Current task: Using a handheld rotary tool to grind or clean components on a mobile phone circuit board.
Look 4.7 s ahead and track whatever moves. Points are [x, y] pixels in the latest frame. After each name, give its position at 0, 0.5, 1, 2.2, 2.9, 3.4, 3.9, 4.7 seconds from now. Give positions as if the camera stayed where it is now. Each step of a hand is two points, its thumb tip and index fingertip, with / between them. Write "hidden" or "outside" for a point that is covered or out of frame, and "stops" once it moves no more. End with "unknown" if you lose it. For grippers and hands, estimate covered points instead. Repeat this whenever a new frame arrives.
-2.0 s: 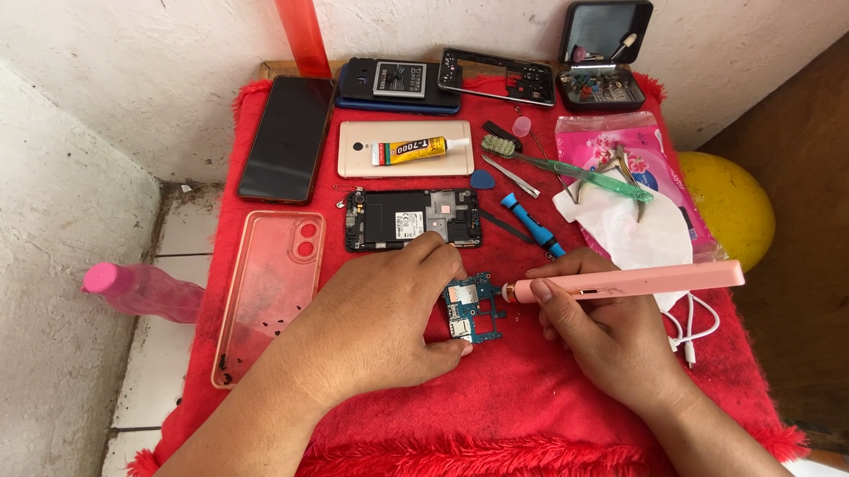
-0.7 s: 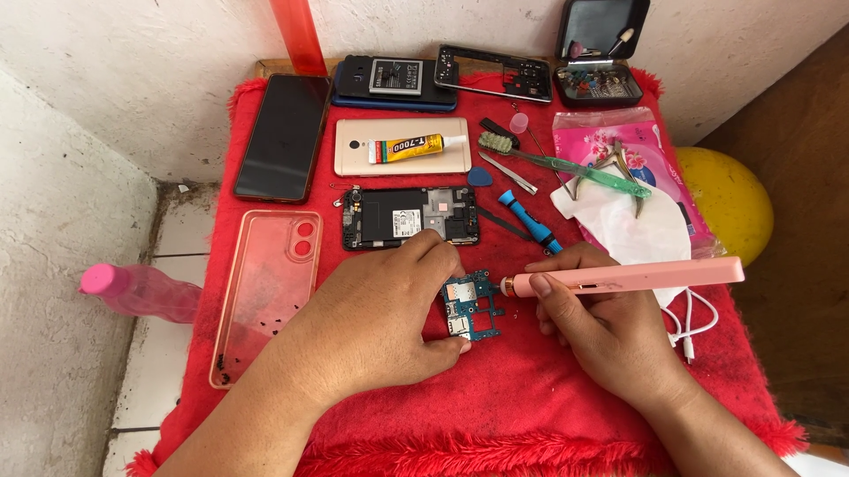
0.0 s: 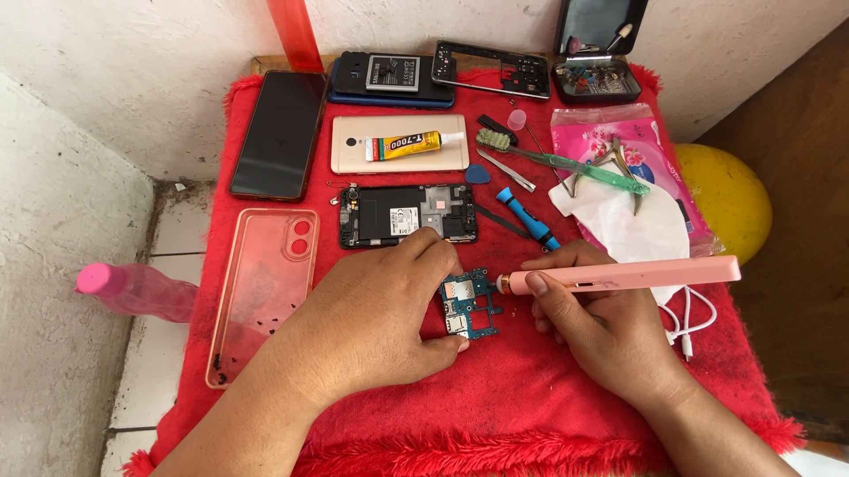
right hand: [537, 276]/[519, 275] [538, 274]/[523, 270] [535, 274]/[520, 271] [536, 278]/[523, 276] [530, 281]/[517, 279] [529, 282]/[514, 279] [529, 283]/[508, 284] [526, 286]/[505, 284]

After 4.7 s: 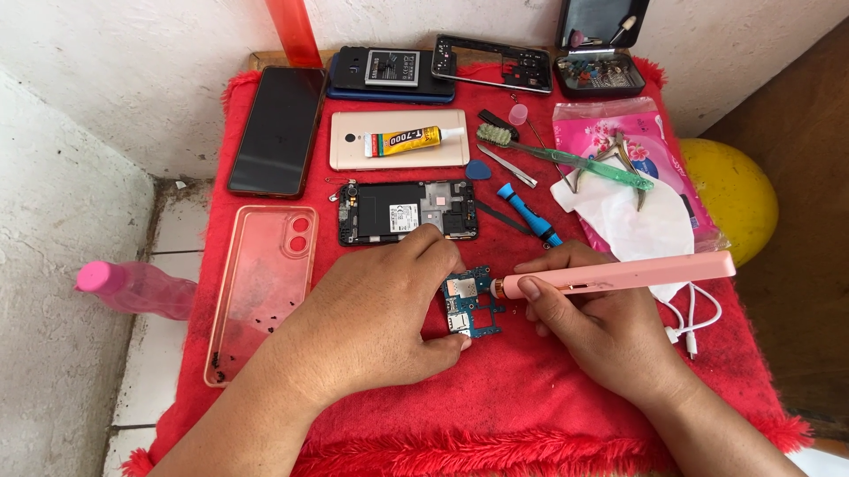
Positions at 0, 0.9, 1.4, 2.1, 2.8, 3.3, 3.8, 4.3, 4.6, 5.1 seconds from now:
pink handheld rotary tool: [616, 276] [618, 277] [620, 275] [619, 277] [622, 273] [633, 269] [631, 269] stops
right hand: [527, 283]/[505, 281] [530, 284]/[514, 277] [531, 280]/[519, 276] [531, 281]/[515, 274] [532, 277]/[517, 274] [544, 263]/[531, 264] [542, 266]/[529, 264] [539, 268]/[524, 268] stops

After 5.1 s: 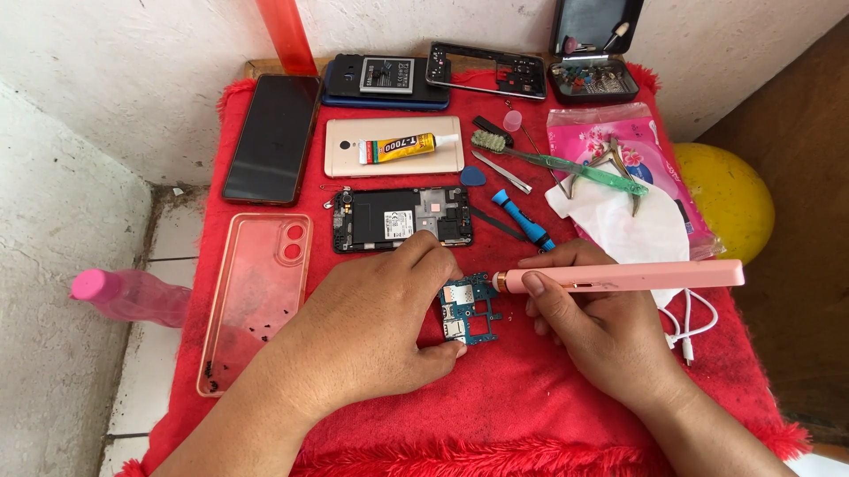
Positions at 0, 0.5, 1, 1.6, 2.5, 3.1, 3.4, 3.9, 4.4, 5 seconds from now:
pink handheld rotary tool: [620, 277] [615, 279] [616, 279] [620, 277] [621, 276] [619, 277] [619, 278] [618, 277] [622, 277] [617, 318]
right hand: [532, 277]/[517, 276] [529, 278]/[514, 275] [530, 276]/[510, 274] [530, 275]/[513, 275] [531, 276]/[516, 276] [530, 277]/[516, 276] [530, 276]/[516, 274] [531, 276]/[517, 274] [533, 276]/[519, 275] [522, 295]/[513, 272]

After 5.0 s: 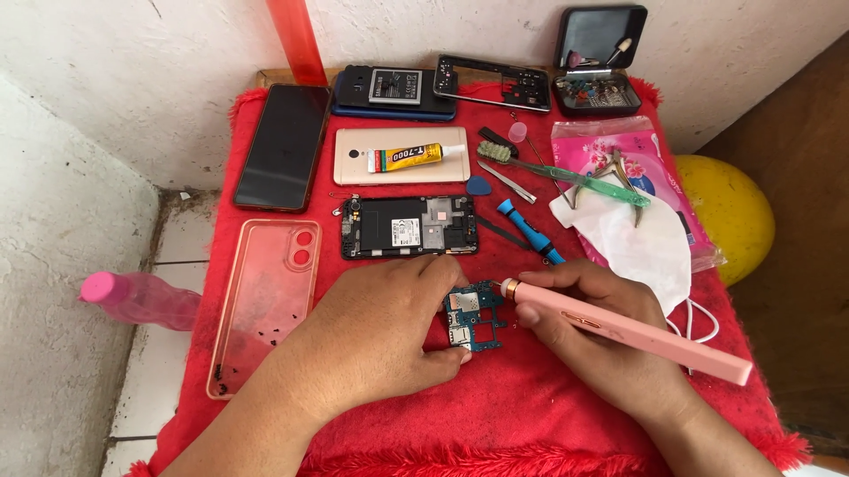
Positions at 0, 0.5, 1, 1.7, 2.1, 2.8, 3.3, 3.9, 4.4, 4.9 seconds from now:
left hand: [462, 359]/[451, 299] [462, 359]/[448, 300] [462, 359]/[448, 299] [465, 359]/[456, 292] [464, 358]/[457, 295] [465, 358]/[460, 292] [466, 357]/[463, 291] stops

